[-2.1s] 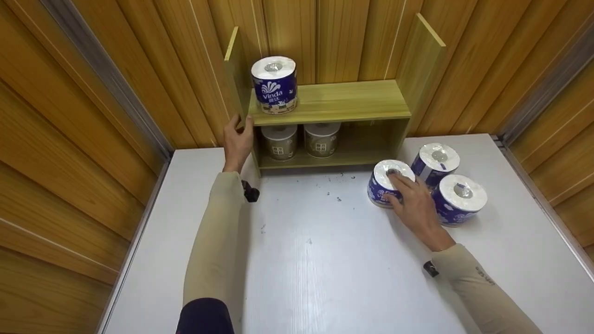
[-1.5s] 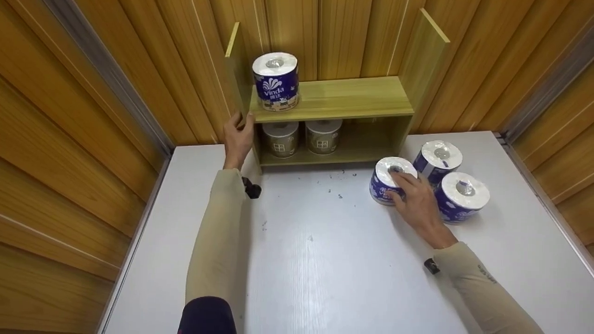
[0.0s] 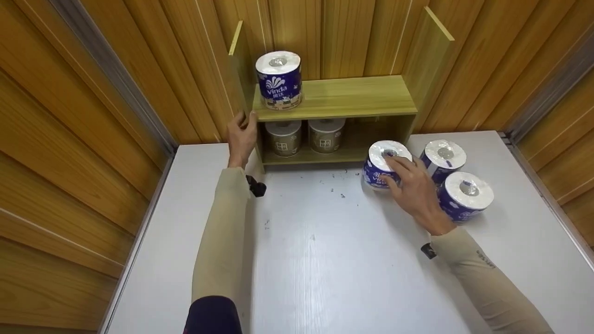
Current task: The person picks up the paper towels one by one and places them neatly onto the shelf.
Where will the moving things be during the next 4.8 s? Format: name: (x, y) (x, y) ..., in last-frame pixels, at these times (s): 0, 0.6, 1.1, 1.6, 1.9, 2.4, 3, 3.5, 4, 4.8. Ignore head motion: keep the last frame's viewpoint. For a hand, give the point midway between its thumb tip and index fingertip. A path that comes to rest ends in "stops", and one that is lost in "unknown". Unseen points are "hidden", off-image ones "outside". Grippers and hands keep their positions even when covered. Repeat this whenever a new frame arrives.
blue-wrapped Vinda paper roll: (386, 165) (383, 158) (382, 154) (381, 154) (380, 151) (376, 148) (375, 145) (374, 146) (374, 143) (374, 139)
right hand: (388, 170) (384, 163) (383, 157) (382, 157) (380, 155) (377, 150) (375, 147) (374, 147) (374, 144) (374, 139)

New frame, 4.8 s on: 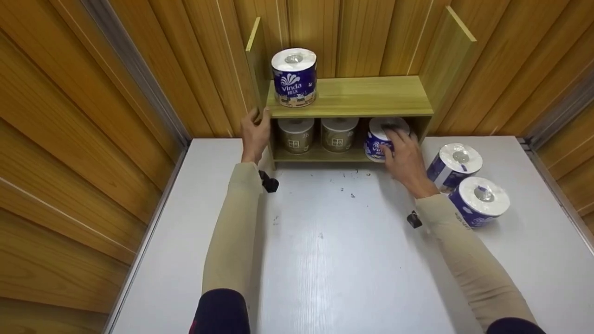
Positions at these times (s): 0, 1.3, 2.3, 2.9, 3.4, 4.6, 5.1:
right hand: (388, 139) (390, 145) (389, 141) (389, 137) (389, 138) (400, 153) (417, 161)

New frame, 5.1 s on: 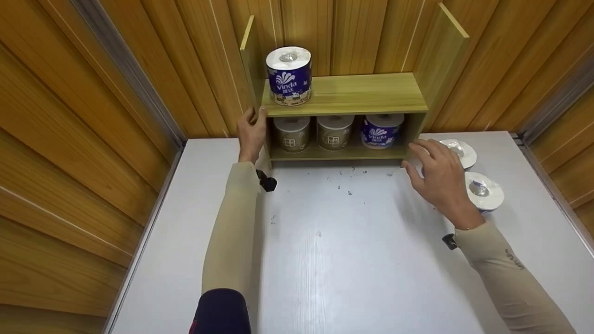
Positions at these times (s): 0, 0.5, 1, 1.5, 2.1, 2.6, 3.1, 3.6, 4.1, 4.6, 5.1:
right hand: (412, 157) (429, 165) (445, 170) (464, 176) (476, 184) (476, 197) stops

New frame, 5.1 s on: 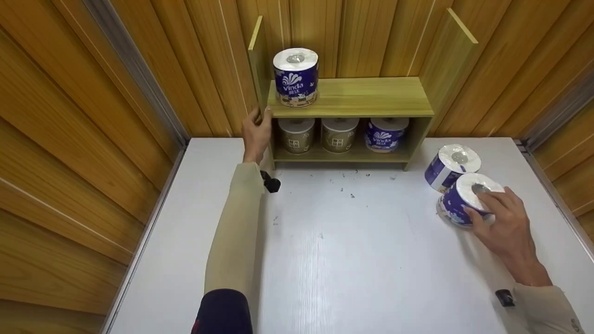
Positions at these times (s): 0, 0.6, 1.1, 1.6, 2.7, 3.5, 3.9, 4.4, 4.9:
blue-wrapped Vinda paper roll: (471, 199) (465, 194) (458, 190) (451, 184) (434, 171) (426, 163) (422, 160) (415, 157) (413, 151)
right hand: (478, 207) (473, 201) (464, 196) (458, 190) (441, 179) (431, 169) (427, 167) (419, 163) (414, 157)

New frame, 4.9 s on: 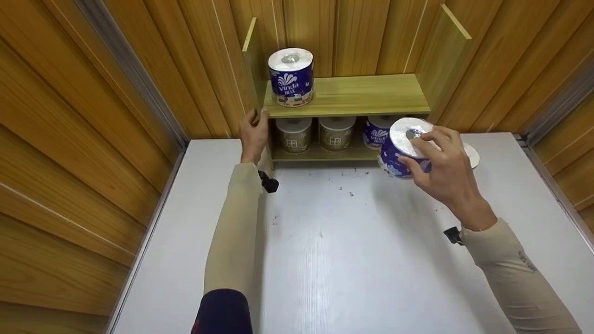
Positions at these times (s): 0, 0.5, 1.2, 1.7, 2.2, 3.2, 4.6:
blue-wrapped Vinda paper roll: (408, 148) (402, 144) (393, 138) (389, 134) (384, 127) (373, 116) (355, 103)
right hand: (411, 155) (404, 149) (394, 142) (389, 136) (384, 129) (372, 115) (353, 100)

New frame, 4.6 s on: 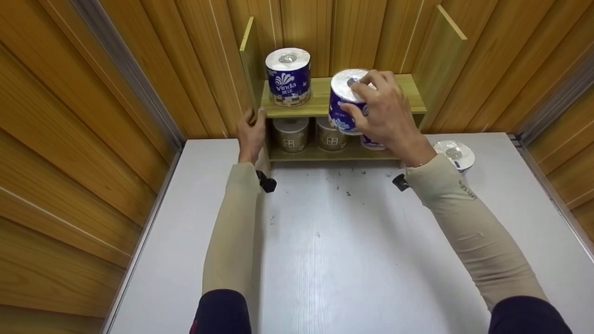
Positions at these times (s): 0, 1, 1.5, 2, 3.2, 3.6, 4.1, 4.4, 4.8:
blue-wrapped Vinda paper roll: (353, 102) (349, 94) (347, 90) (344, 86) stops
right hand: (350, 99) (345, 93) (342, 88) stops

